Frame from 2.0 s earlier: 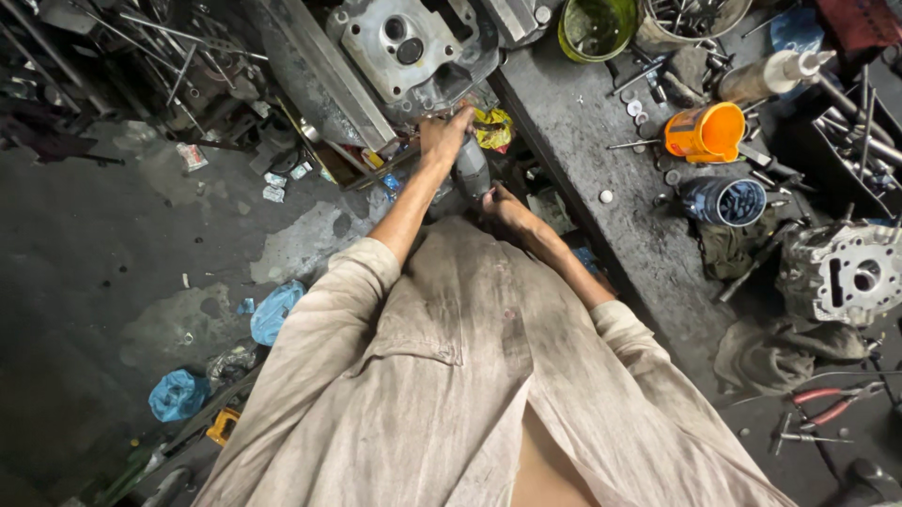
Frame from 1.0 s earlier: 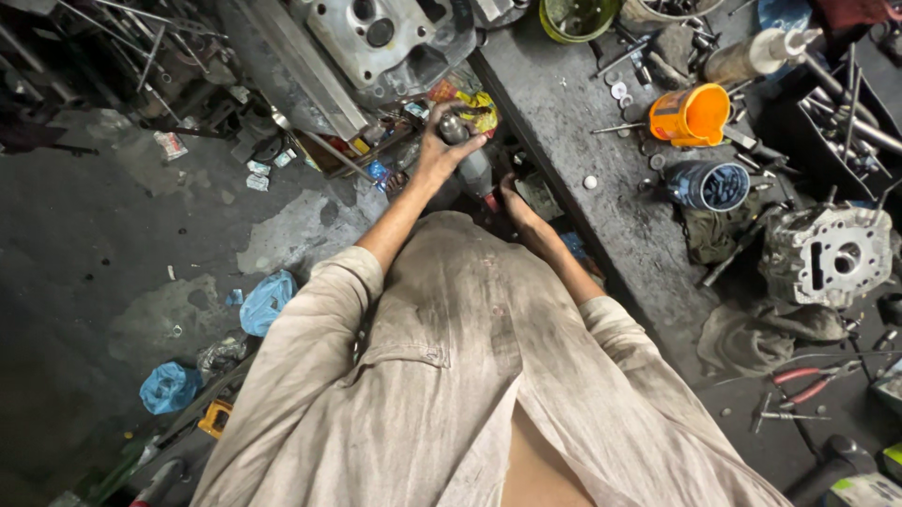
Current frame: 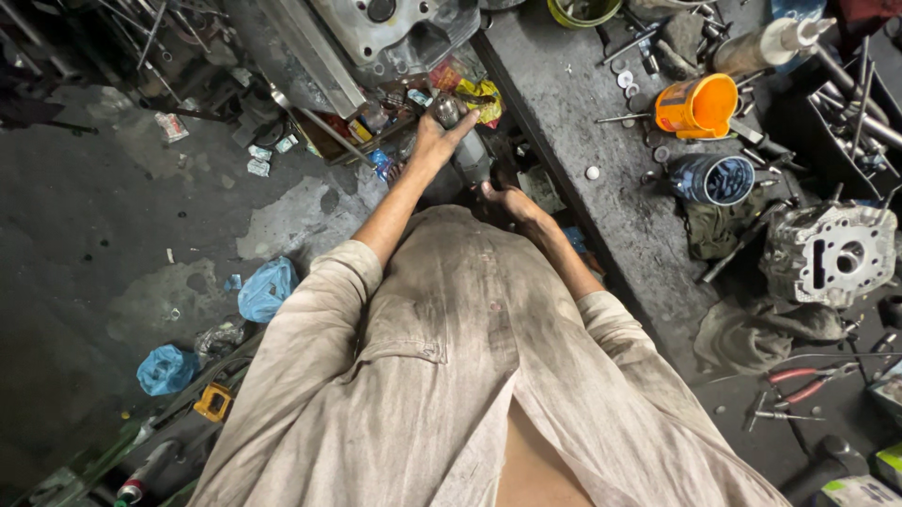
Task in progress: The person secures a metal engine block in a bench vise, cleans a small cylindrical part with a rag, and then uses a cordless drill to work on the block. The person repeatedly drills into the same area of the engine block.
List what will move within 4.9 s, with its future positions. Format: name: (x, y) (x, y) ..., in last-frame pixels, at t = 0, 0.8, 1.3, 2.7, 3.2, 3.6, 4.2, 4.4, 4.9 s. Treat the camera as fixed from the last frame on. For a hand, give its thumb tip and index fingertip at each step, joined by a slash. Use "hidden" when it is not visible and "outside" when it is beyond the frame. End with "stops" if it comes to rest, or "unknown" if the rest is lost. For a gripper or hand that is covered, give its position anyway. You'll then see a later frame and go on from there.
left hand: (485, 105)/(470, 103) (477, 100)/(451, 71) (474, 96)/(460, 92) (438, 76)/(428, 53) (448, 104)/(430, 76) (456, 127)/(439, 98) (460, 119)/(441, 87) (462, 118)/(434, 81) (461, 121)/(431, 88)
right hand: (475, 178)/(467, 185) (446, 183)/(459, 176) (460, 159)/(466, 169) (468, 165)/(467, 170) (475, 170)/(473, 171) (480, 173)/(478, 175) (480, 167)/(481, 166) stops

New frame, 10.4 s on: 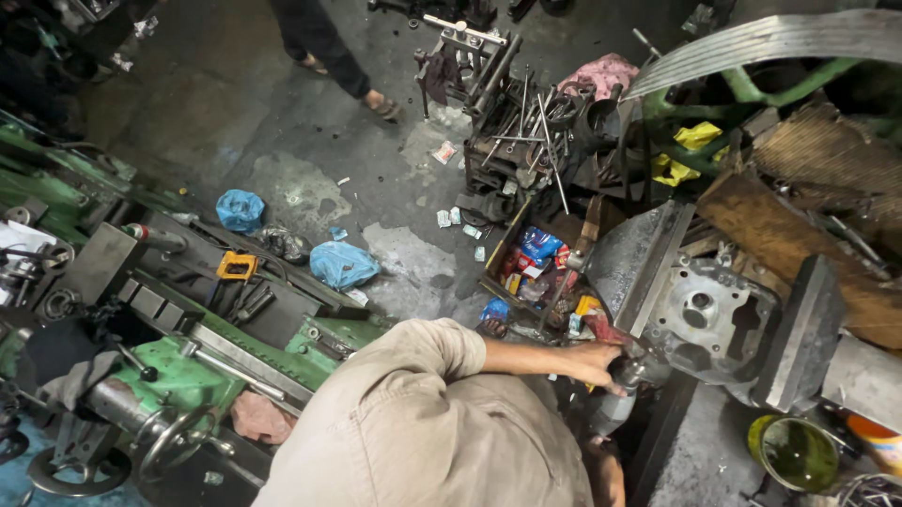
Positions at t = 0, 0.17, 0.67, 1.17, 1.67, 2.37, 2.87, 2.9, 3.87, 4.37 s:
grey power drill: (616, 400) (618, 400) (616, 397) (615, 400) (614, 403) (615, 405) (612, 407) (612, 404) (598, 406) (597, 406)
left hand: (630, 401)/(637, 359) (631, 401)/(637, 356) (629, 400)/(631, 355) (627, 399)/(621, 358) (628, 403)/(625, 362) (630, 402)/(629, 356) (630, 402)/(636, 357) (630, 402)/(637, 359) (612, 405)/(618, 359) (603, 401)/(622, 365)

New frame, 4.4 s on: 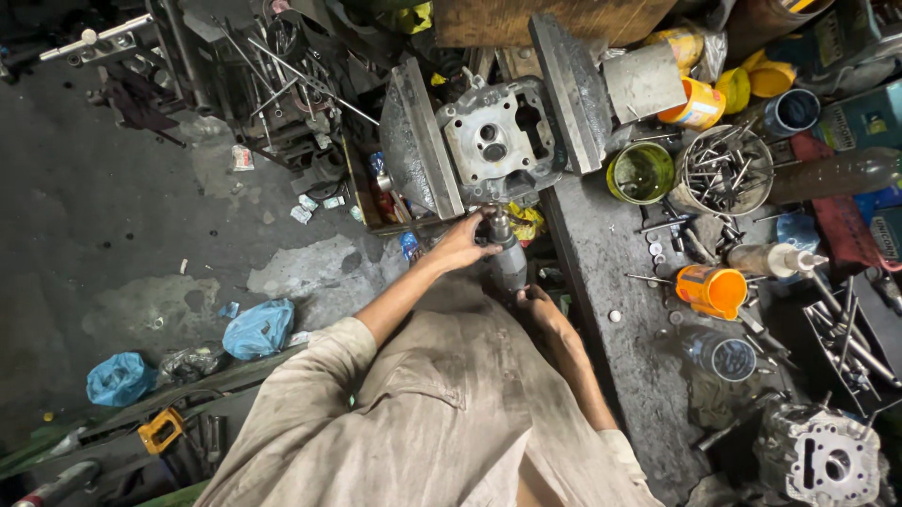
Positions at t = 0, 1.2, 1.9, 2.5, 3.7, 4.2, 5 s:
right hand: (511, 288)/(508, 287) (527, 265)/(504, 292) (508, 287)/(517, 281) (509, 288)/(522, 283) stops

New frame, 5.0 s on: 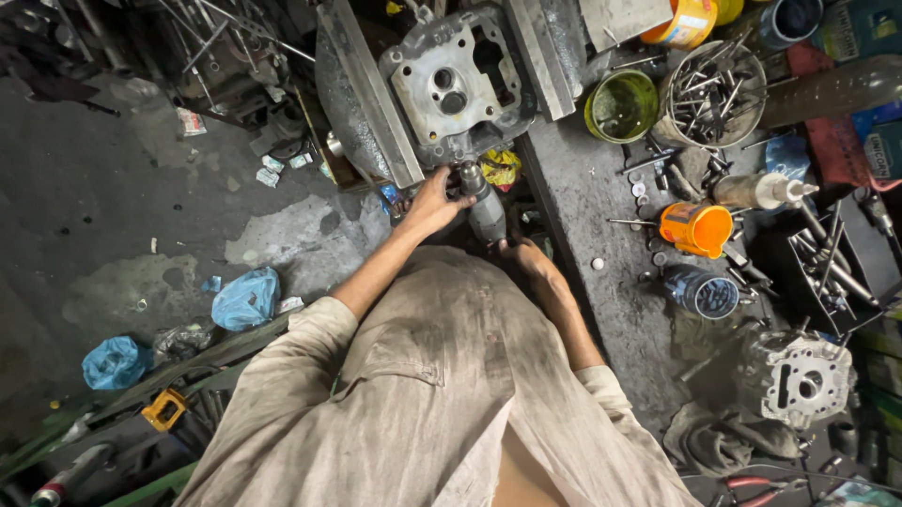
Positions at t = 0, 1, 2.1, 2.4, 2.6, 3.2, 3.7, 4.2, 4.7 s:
left hand: (482, 198)/(464, 166) (480, 199)/(465, 166) (479, 199)/(464, 166) (479, 200)/(464, 168) (479, 201)/(460, 168) (479, 201)/(463, 167) (483, 197)/(463, 158) (478, 196)/(449, 167) (465, 233)/(438, 208)

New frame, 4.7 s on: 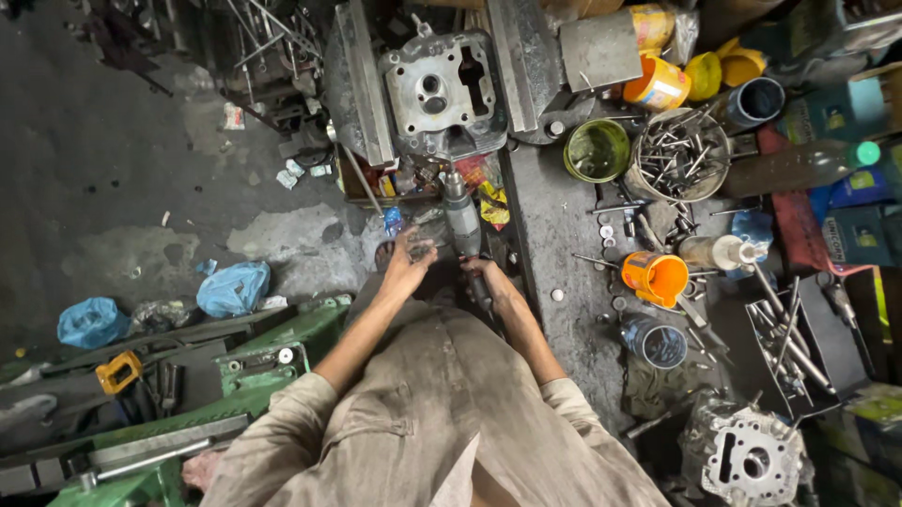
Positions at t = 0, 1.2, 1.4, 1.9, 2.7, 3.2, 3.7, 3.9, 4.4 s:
left hand: (439, 246)/(420, 219) (427, 251)/(431, 235) (434, 223)/(436, 213) (465, 219)/(437, 196) (460, 218)/(458, 211) (460, 211)/(454, 199) (470, 211)/(462, 201) (471, 213)/(461, 204) (466, 208)/(458, 201)
right hand: (463, 260)/(457, 259) (452, 263)/(447, 259) (447, 263)/(439, 257) (462, 256)/(456, 258) (450, 260)/(442, 257) (446, 259)/(437, 251) (454, 258)/(448, 253) stops

